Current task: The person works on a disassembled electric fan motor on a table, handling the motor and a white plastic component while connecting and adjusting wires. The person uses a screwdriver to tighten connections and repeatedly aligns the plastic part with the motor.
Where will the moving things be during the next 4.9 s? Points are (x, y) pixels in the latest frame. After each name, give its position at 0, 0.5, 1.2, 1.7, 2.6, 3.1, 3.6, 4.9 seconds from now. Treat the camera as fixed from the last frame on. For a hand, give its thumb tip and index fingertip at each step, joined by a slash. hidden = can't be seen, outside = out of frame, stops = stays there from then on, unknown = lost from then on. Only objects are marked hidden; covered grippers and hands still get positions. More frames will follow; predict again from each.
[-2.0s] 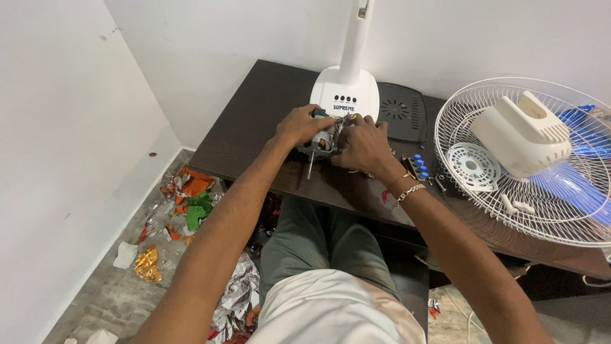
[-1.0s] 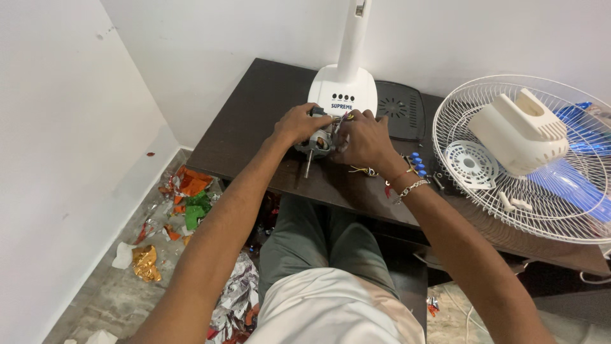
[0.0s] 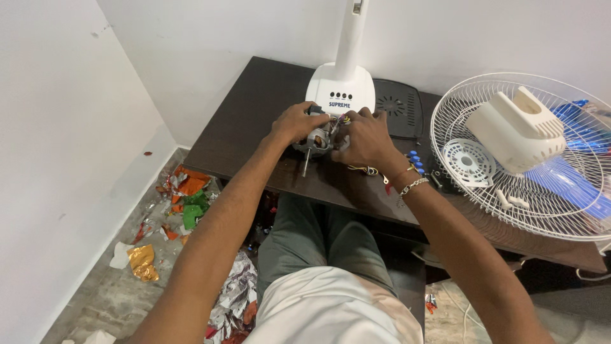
metal fan motor with shaft and wires: (315, 136) (316, 135) (317, 136) (316, 137) (291, 132) (297, 138) (291, 127) (291, 127)
flat curved metal link: hidden hidden hidden hidden hidden hidden (374, 124) (325, 142)
left hand: (328, 120)/(320, 117) (328, 121)/(321, 119) (329, 122)/(321, 119) (328, 122)/(321, 118) (302, 110)/(302, 109) (317, 117)/(313, 88) (358, 127)/(350, 114) (326, 123)/(325, 118)
right hand: (339, 157)/(345, 147) (338, 157)/(343, 149) (338, 154)/(342, 149) (346, 154)/(349, 149) (384, 142)/(380, 129) (376, 147)/(371, 140) (376, 127)/(380, 122) (407, 139)/(414, 135)

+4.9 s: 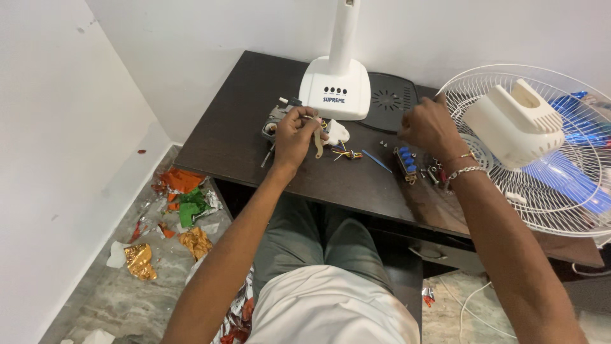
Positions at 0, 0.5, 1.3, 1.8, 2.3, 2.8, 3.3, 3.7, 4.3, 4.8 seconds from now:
white plastic neck joint: (336, 133) (336, 133) (333, 145) (329, 150) (334, 151) (329, 143) (336, 146) (332, 146) (328, 145) (335, 148)
flat curved metal link: (318, 139) (307, 161) (298, 154) (292, 183) (298, 184) (304, 184) (304, 183) (299, 180) (301, 158) (303, 171)
left hand: (319, 119)/(318, 114) (311, 143)/(320, 136) (306, 154)/(306, 143) (304, 160)/(305, 146) (327, 162)/(323, 162) (314, 141)/(321, 161) (323, 150)/(328, 163) (318, 147)/(320, 154) (326, 157)/(312, 142) (309, 155)/(316, 145)
right hand: (402, 134)/(409, 130) (364, 115)/(359, 115) (336, 155)/(348, 139) (334, 153)/(339, 145) (337, 145)/(336, 153) (356, 142)/(347, 144) (354, 143)/(362, 156) (351, 147)/(350, 156) (339, 155)/(341, 133) (347, 141)/(341, 135)

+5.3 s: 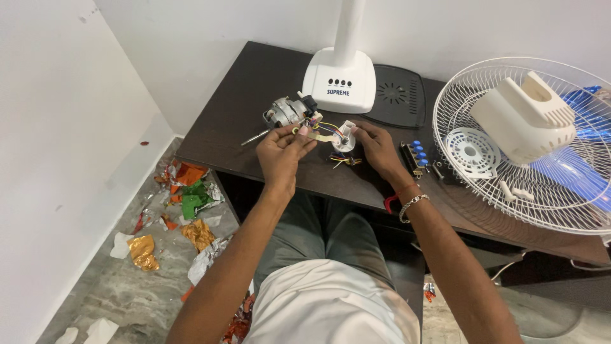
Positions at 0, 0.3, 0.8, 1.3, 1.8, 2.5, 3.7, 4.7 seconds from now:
flat curved metal link: (314, 135) (317, 137) (318, 140) (315, 139) (318, 140) (327, 143) (324, 167) (330, 168)
left hand: (304, 128)/(302, 125) (305, 136)/(304, 128) (306, 135)/(301, 126) (297, 128)/(307, 126) (312, 142)/(309, 130) (338, 148)/(326, 139) (337, 152)/(336, 151) (339, 150)/(338, 142)
right hand: (356, 129)/(349, 125) (355, 129)/(348, 124) (356, 130)/(348, 123) (355, 130)/(348, 124) (356, 129)/(349, 123) (358, 128)/(351, 121) (351, 126)/(344, 116) (373, 123)/(366, 113)

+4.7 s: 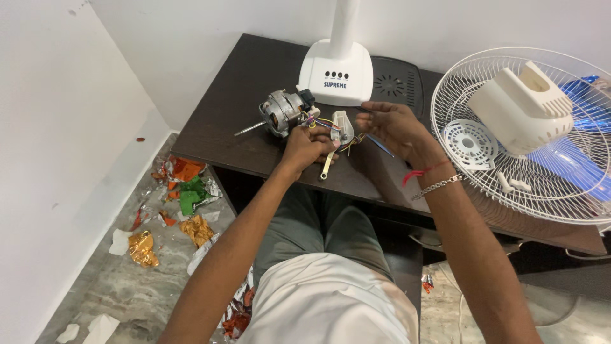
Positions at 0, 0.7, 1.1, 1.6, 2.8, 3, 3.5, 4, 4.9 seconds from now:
right hand: (371, 116)/(364, 106) (358, 132)/(358, 126) (351, 136)/(349, 125) (343, 134)/(347, 106) (340, 137)/(336, 121) (338, 144)/(334, 134) (340, 147)/(338, 137) (339, 144)/(343, 140) (340, 143)/(339, 136)

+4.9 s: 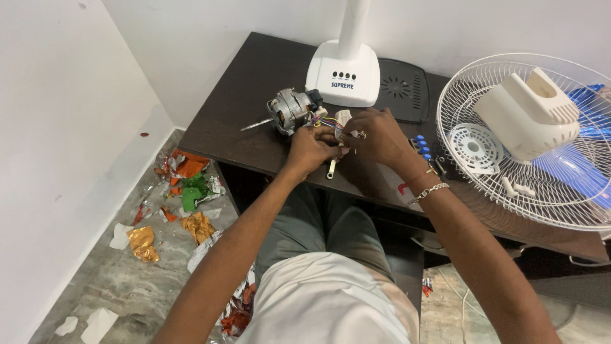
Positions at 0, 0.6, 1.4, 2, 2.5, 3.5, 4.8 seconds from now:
right hand: (346, 143)/(345, 136) (342, 145)/(344, 136) (342, 144)/(346, 137) (392, 139)/(387, 136) (376, 154)/(383, 145) (360, 139)/(361, 133) (356, 140)/(350, 134)

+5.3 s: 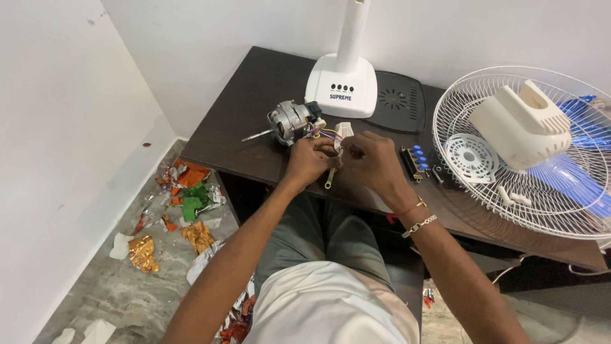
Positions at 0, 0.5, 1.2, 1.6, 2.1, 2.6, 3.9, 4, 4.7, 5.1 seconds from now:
right hand: (344, 158)/(344, 144) (344, 160)/(347, 157) (355, 160)/(344, 154) (354, 160)/(348, 153) (343, 157)/(357, 144) (347, 151)/(355, 151) (355, 152)/(354, 143) (356, 152)/(356, 144) (351, 156)/(353, 148) (350, 156)/(359, 152)

